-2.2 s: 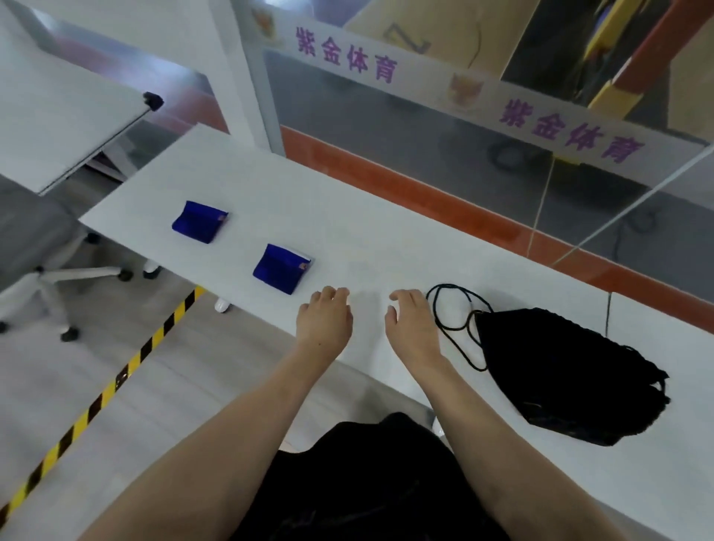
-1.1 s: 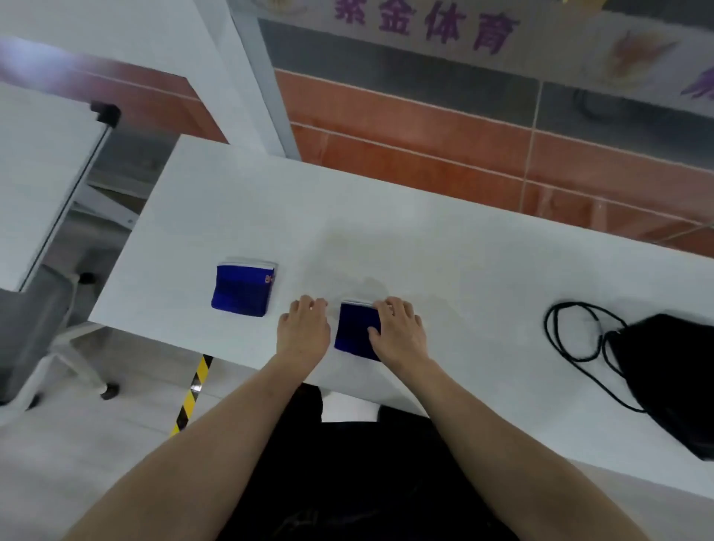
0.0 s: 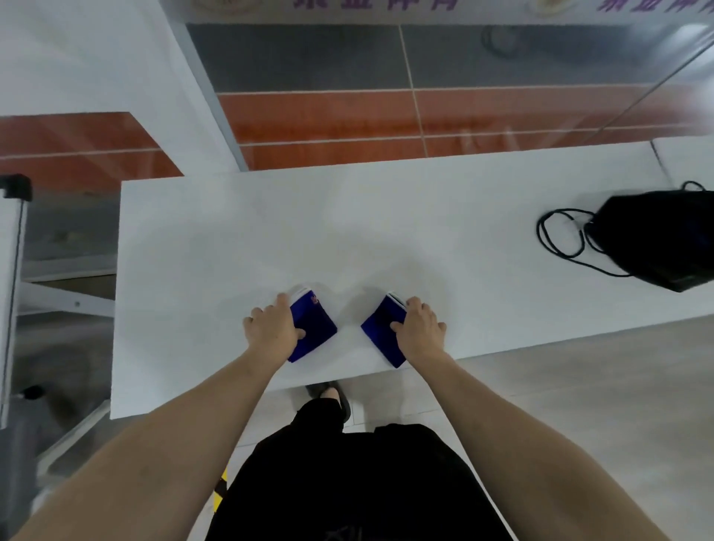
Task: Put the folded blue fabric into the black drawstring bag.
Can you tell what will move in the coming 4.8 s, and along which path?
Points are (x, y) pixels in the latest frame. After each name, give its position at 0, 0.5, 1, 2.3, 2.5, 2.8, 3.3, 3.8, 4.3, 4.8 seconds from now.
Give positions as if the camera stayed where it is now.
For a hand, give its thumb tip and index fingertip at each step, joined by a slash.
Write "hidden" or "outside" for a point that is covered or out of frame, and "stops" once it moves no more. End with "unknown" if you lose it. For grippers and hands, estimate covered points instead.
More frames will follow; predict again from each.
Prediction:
folded blue fabric with white edge: (309, 325) (471, 301) (697, 336) outside outside outside outside outside outside outside
folded blue fabric with white edge: (386, 329) (525, 322) outside outside outside outside outside stops
black drawstring bag: (658, 238) (658, 238) (658, 238) (658, 238) (658, 238) (658, 238) (658, 238) (662, 246) outside outside
left hand: (302, 330)/(283, 307) (448, 292)/(444, 286) (672, 319)/(656, 314) (711, 212)/(699, 209) (702, 224)/(692, 220) (698, 232)/(687, 230) outside/(705, 202) (667, 237)/(640, 238) outside outside/(703, 212)
right hand: (397, 322)/(408, 311) (543, 319)/(543, 306) outside outside outside outside/(693, 218) outside outside (704, 225)/(701, 222) (704, 230)/(693, 219)

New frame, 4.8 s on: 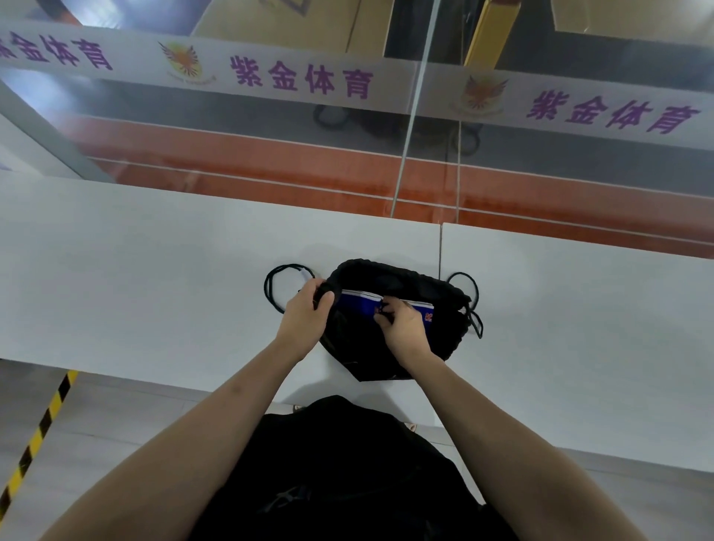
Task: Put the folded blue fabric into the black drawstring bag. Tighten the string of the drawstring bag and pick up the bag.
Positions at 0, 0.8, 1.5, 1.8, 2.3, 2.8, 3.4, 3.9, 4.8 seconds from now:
black drawstring bag: (387, 322) (387, 321) (361, 299) (363, 298) (360, 296) (358, 292) (359, 292) (351, 294) (347, 316)
left hand: (328, 292)/(330, 287) (327, 287)/(331, 295) (235, 228)/(245, 231) (286, 240)/(295, 256) (273, 244)/(285, 260) (277, 236)/(272, 262) (233, 239)/(239, 262) (274, 258)/(276, 251) (250, 337)/(244, 326)
right hand: (378, 315)/(382, 302) (449, 309)/(448, 318) (512, 258)/(503, 291) (475, 262)/(469, 295) (474, 278)/(467, 295) (449, 260)/(451, 277) (495, 274)/(492, 292) (405, 269)/(411, 259) (327, 309)/(323, 278)

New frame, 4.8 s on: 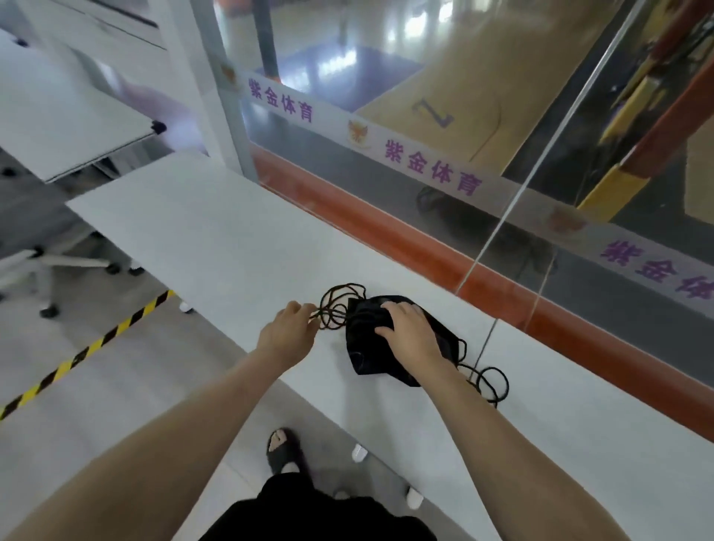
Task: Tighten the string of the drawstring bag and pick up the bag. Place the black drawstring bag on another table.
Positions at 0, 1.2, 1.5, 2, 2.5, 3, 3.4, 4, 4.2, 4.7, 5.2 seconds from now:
black drawstring bag: (390, 340) outside outside hidden hidden hidden hidden hidden hidden hidden hidden
left hand: (316, 317)/(314, 310) outside unknown
right hand: (378, 326)/(385, 304) outside unknown

